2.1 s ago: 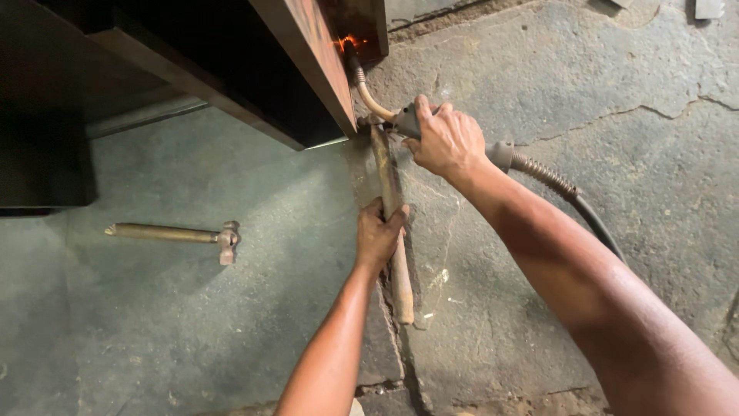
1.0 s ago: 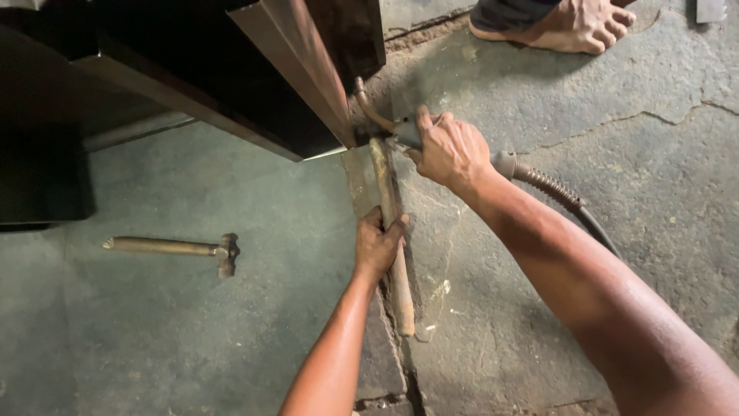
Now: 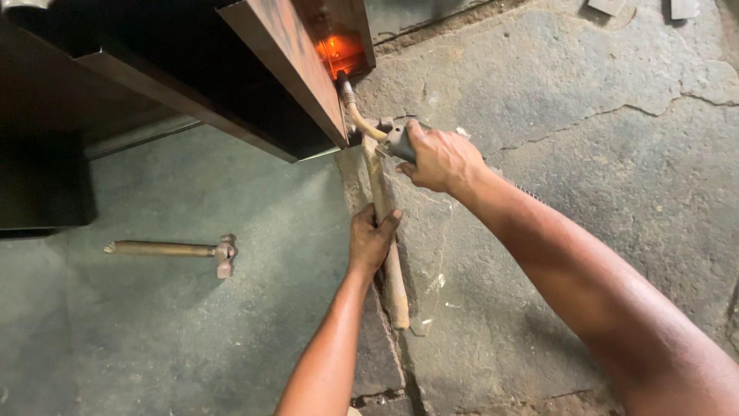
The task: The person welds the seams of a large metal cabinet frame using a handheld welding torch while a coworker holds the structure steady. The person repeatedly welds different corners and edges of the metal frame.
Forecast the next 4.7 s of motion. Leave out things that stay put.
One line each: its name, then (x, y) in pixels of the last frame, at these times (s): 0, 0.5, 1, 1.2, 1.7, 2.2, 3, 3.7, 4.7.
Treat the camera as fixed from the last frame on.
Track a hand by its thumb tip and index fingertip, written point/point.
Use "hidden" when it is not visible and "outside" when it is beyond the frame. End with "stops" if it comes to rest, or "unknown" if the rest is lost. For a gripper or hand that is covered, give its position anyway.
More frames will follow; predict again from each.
welding torch with curved neck: (401, 142) (398, 133) (394, 134) (397, 130) (413, 167) (475, 174) (514, 182) (496, 185) (491, 185)
long wooden-handled ball-peen hammer: (385, 216) (386, 219) (386, 218) (385, 216) (385, 211) (390, 205) (353, 150) (314, 46) (290, 16)
left hand: (398, 213)/(393, 218) (399, 215)/(394, 220) (399, 215)/(394, 221) (399, 215)/(394, 220) (399, 211)/(393, 218) (406, 200)/(394, 207) (357, 177)/(340, 156) (335, 89)/(328, 73) (315, 60)/(315, 38)
right hand: (397, 170)/(417, 134) (391, 154)/(416, 115) (395, 155)/(412, 116) (399, 152)/(417, 115) (409, 188)/(422, 154) (456, 196)/(476, 177) (494, 198)/(512, 184) (477, 199)/(498, 179) (472, 200)/(496, 178)

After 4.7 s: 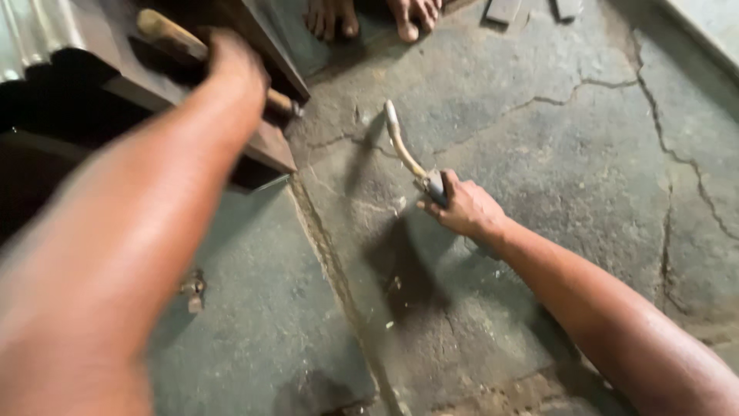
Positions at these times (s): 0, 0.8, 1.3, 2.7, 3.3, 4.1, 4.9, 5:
welding torch with curved neck: (434, 187) (438, 183) (450, 205) (470, 298) (462, 296) (465, 295) (458, 289) (458, 286)
long wooden-handled ball-peen hammer: (225, 66) (290, 262) (299, 292) (285, 321) stops
left hand: (256, 100)/(254, 80) (328, 249)/(307, 246) (311, 300)/(299, 281) (295, 327)/(278, 311) (296, 130)/(284, 146) (293, 136)/(281, 150) (283, 127)/(260, 144) (267, 114)/(240, 130)
right hand: (419, 204)/(439, 180) (420, 200)/(445, 173) (431, 228)/(449, 213) (450, 323)/(477, 274) (447, 319)/(470, 274) (450, 317)/(466, 277) (445, 309)/(464, 265) (445, 308)/(464, 264)

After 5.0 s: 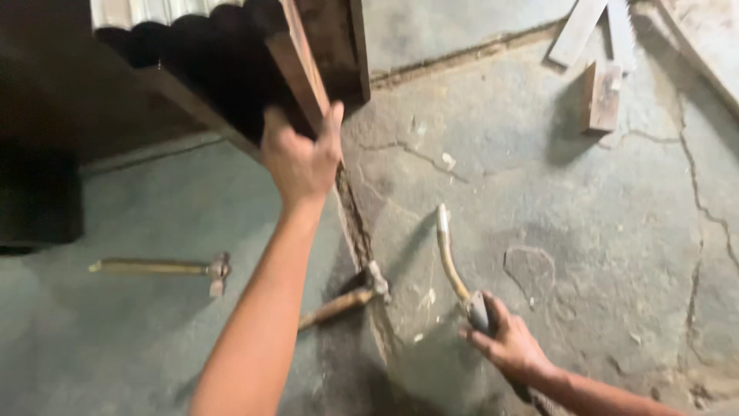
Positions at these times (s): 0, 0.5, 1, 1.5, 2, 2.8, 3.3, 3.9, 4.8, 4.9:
welding torch with curved neck: (478, 312) (485, 306) (485, 307) (499, 280) (601, 263) (608, 278) (599, 289) outside outside outside
long wooden-handled ball-peen hammer: (307, 319) (307, 319) (307, 319) (307, 319) (373, 317) (461, 356) stops
short wooden-handled ball-peen hammer: (162, 267) (162, 267) (162, 267) (162, 267) (162, 267) (162, 267) (373, 301) (438, 349) outside outside
left hand: (341, 112)/(308, 122) (351, 149)/(325, 150) (344, 141)/(332, 148) (383, 240)/(356, 239) (413, 298)/(402, 290) (218, 276)/(211, 259) (386, 318)/(374, 298) (454, 356)/(436, 341) outside outside
right hand: (465, 332)/(485, 291) (470, 326)/(492, 285) (471, 326)/(494, 287) (493, 297)/(523, 267) (576, 271)/(631, 259) (582, 285)/(642, 265) (579, 299)/(635, 279) outside outside outside

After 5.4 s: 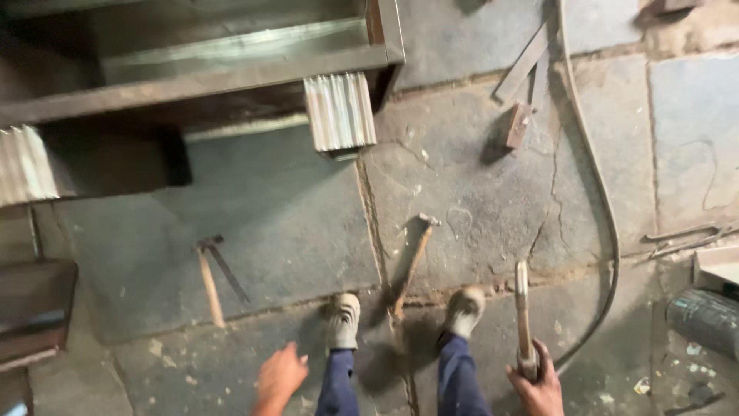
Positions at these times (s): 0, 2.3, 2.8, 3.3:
welding torch with curved neck: (529, 367) hidden hidden outside

